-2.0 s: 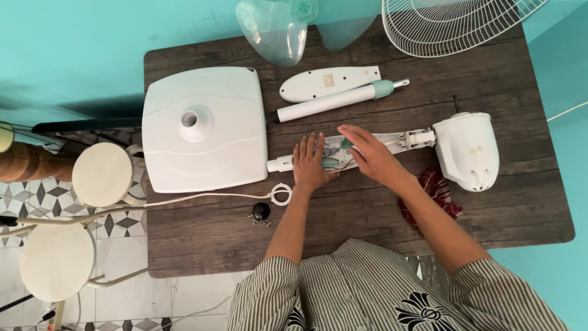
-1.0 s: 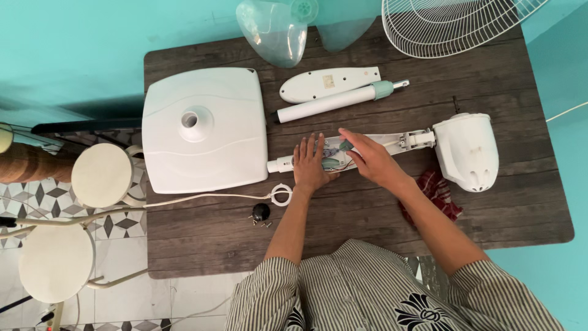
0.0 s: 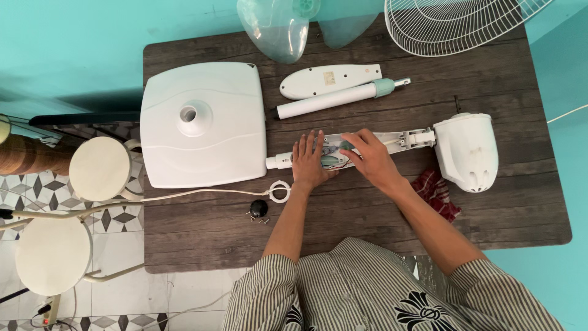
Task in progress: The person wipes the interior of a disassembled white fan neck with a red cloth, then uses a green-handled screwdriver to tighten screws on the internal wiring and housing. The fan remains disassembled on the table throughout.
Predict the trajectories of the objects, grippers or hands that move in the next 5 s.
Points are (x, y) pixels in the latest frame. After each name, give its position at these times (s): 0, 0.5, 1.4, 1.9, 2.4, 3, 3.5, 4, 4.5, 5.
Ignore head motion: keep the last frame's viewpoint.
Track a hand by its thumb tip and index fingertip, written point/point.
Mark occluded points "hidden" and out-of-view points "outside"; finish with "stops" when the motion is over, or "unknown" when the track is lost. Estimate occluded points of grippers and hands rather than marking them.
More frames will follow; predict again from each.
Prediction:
green-handled screwdriver: (344, 145) (346, 143) (361, 198) (358, 203) stops
white fan neck with motor housing: (393, 142) (393, 142) (393, 142) (393, 142) (386, 143) (385, 143) (385, 145) (382, 143) stops
left hand: (337, 175)/(320, 131) (337, 174)/(320, 131) (337, 173)/(321, 131) (337, 173)/(321, 131) (335, 172)/(323, 131) (333, 173)/(321, 132) (326, 162)/(311, 134) (267, 188)/(261, 180) (243, 222)/(242, 215) (249, 221)/(248, 215)
right hand: (342, 152)/(343, 135) (346, 148)/(346, 128) (376, 188)/(386, 180) (368, 188)/(387, 175) (372, 168)/(372, 127) (371, 162)/(369, 131) stops

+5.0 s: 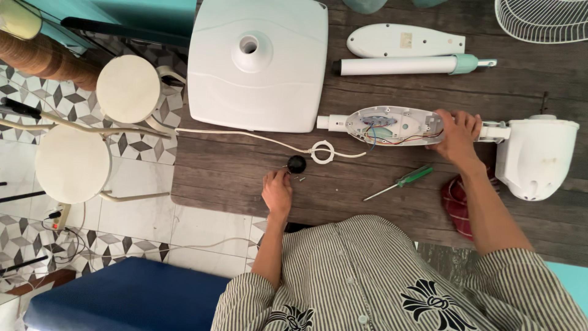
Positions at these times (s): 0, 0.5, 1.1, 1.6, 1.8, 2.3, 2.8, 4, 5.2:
small metal screw: (286, 172) (320, 146) (368, 124) hidden hidden hidden hidden hidden hidden
left hand: (287, 176)/(287, 170) (321, 151)/(321, 145) (363, 131)/(368, 126) (357, 131)/(364, 128) (357, 132)/(365, 127) (357, 129)/(365, 127) (357, 127)/(362, 124) (362, 124)/(365, 123) (362, 128)/(354, 124)

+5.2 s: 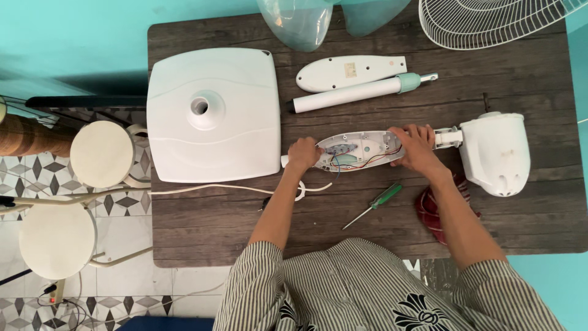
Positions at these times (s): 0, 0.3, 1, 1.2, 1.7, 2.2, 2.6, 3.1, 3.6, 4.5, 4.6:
green-handled screwdriver: (373, 205) (373, 205) (373, 205) (373, 205) (373, 205) (373, 205) (373, 205) (373, 205) (377, 203) (347, 151) (345, 152)
left hand: (323, 151)/(315, 148) (322, 153)/(314, 149) (322, 153)/(316, 149) (322, 153)/(317, 151) (324, 180)/(317, 140) stops
right hand: (393, 167)/(390, 132) (395, 167)/(390, 132) (396, 167)/(390, 133) (395, 167)/(391, 132) (396, 166)/(391, 132) (397, 166)/(391, 131) (406, 165)/(395, 128) (391, 185)/(419, 176) (389, 187)/(398, 180) (355, 155)/(359, 140) (354, 155)/(358, 140)

